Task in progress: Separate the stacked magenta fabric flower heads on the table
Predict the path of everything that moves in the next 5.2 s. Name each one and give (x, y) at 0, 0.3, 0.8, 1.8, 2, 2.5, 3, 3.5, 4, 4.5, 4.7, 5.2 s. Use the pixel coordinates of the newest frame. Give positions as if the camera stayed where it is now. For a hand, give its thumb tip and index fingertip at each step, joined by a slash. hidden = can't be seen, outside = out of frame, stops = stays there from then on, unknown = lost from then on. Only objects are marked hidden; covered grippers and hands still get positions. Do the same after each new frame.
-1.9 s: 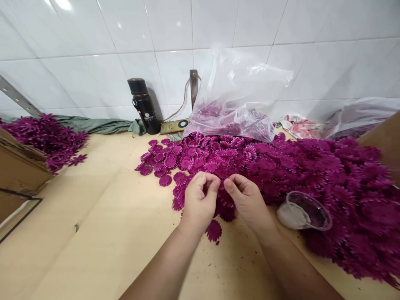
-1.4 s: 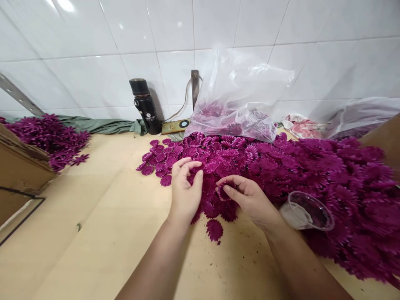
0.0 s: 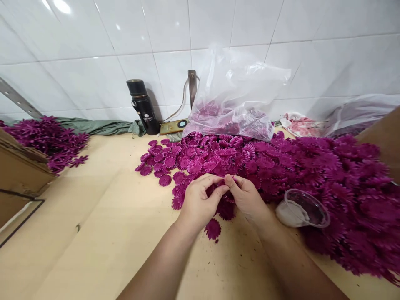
stack of magenta fabric flower heads: hidden hidden hidden hidden hidden hidden hidden hidden (215, 180) (209, 177) (167, 165) (165, 165)
left hand: (225, 185)/(228, 181) (212, 173)/(210, 175) (189, 164)/(183, 159) (228, 184)/(223, 175) (218, 180)/(221, 178) (204, 167)/(199, 176) (215, 175)/(205, 184) (202, 173)/(202, 163) (220, 182)/(222, 172) (208, 169)/(206, 175) (169, 157)/(166, 164) (164, 160)/(161, 164)
right hand: (220, 176)/(221, 187) (211, 189)/(206, 189) (219, 180)/(224, 191) (216, 182)/(216, 184) (214, 185)/(210, 185) (212, 190)/(208, 182) (216, 185)/(211, 174) (228, 173)/(234, 161) (222, 179)/(218, 177) (217, 181)/(222, 190) (194, 219)/(203, 173) (210, 179)/(201, 178)

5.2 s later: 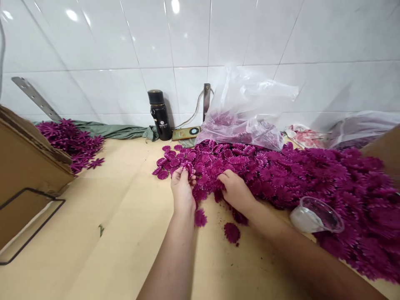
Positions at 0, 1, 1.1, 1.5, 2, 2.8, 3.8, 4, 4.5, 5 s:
stack of magenta fabric flower heads: (189, 170) (206, 173) (206, 174) (226, 183) (230, 181) (233, 183) (234, 182) (231, 183) (225, 178) (233, 183)
left hand: (190, 165)/(184, 169) (208, 166)/(204, 176) (210, 166)/(205, 174) (235, 182)/(231, 188) (237, 184)/(233, 183) (238, 187)/(234, 185) (240, 185)/(232, 191) (237, 181)/(226, 190) (231, 176)/(217, 188) (236, 183)/(229, 191)
right hand: (226, 184)/(217, 183) (330, 166)/(346, 154) (332, 165)/(349, 150) (226, 184)/(223, 180) (235, 171)/(235, 174) (238, 174)/(234, 176) (244, 173)/(243, 177) (264, 166)/(266, 170) (237, 176)/(235, 173) (253, 170)/(250, 174)

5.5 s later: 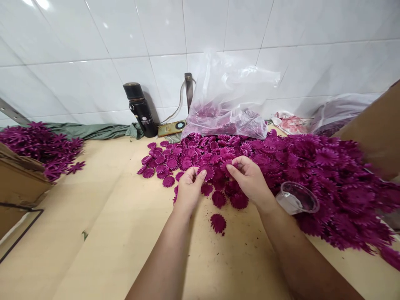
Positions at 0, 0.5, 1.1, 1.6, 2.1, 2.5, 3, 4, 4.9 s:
stack of magenta fabric flower heads: (205, 171) (208, 176) (216, 176) (200, 169) (211, 173) (215, 178) (202, 169) (186, 167) (215, 176)
left hand: (208, 171)/(204, 176) (210, 168)/(202, 183) (220, 176)/(217, 181) (203, 168)/(200, 170) (213, 170)/(209, 180) (215, 172)/(212, 179) (206, 170)/(204, 173) (194, 163)/(191, 167) (224, 177)/(219, 178)
right hand: (223, 165)/(229, 168) (209, 181)/(208, 177) (225, 164)/(229, 169) (218, 169)/(220, 160) (214, 174)/(213, 174) (245, 155)/(247, 160) (222, 170)/(219, 168) (247, 158)/(251, 158) (220, 168)/(218, 174)

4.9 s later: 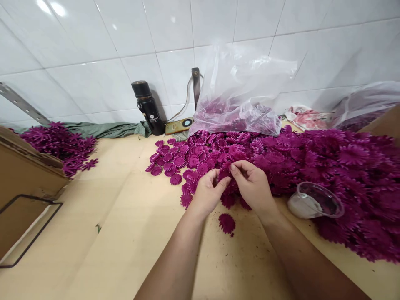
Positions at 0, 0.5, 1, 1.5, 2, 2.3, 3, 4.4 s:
stack of magenta fabric flower heads: (224, 174) (213, 170) (225, 172) (205, 165) (185, 166) (183, 166) (180, 163) (227, 174)
magenta fabric flower head: (194, 213) (194, 213) (194, 213) (194, 213) (194, 213) (191, 210) (169, 204) (169, 204)
left hand: (234, 176)/(229, 176) (218, 167)/(216, 171) (233, 175)/(229, 179) (208, 161)/(204, 171) (187, 156)/(183, 167) (184, 156)/(181, 166) (182, 156)/(178, 167) (234, 177)/(225, 185)
right hand: (230, 167)/(227, 172) (234, 165)/(232, 159) (234, 164)/(233, 169) (245, 161)/(246, 167) (200, 217)/(207, 180) (191, 213)/(201, 183) (214, 190)/(207, 193) (241, 162)/(240, 168)

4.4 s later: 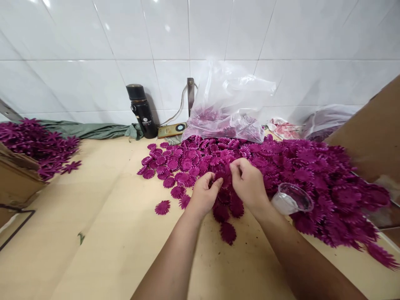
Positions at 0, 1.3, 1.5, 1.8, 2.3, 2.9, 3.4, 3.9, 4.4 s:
stack of magenta fabric flower heads: (220, 177) (213, 175) (211, 174) (212, 176) (216, 174) (207, 172) (213, 175) (215, 177) (223, 178)
left hand: (226, 179)/(218, 186) (219, 175)/(213, 180) (217, 174)/(215, 173) (218, 172)/(211, 181) (224, 176)/(220, 179) (215, 175)/(211, 175) (218, 176)/(215, 178) (219, 174)/(207, 185) (230, 177)/(224, 185)
right hand: (232, 165)/(231, 171) (269, 140)/(274, 143) (291, 135)/(305, 137) (221, 174)/(221, 172) (230, 164)/(231, 168) (243, 175)/(239, 172) (218, 180)/(216, 177) (218, 182)/(215, 179) (238, 168)/(241, 170)

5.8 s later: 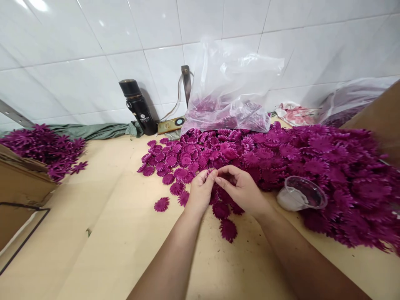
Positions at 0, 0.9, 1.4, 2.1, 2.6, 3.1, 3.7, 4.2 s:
left hand: (220, 169)/(216, 180) (219, 170)/(212, 180) (227, 174)/(222, 185) (222, 174)/(217, 176) (221, 170)/(213, 183) (227, 176)/(220, 185) (223, 173)/(218, 178) (223, 172)/(212, 185)
right hand: (216, 177)/(214, 176) (222, 172)/(220, 168) (224, 172)/(223, 174) (234, 167)/(231, 162) (216, 179)/(215, 177) (240, 162)/(239, 167) (223, 172)/(221, 170) (219, 177)/(218, 177)

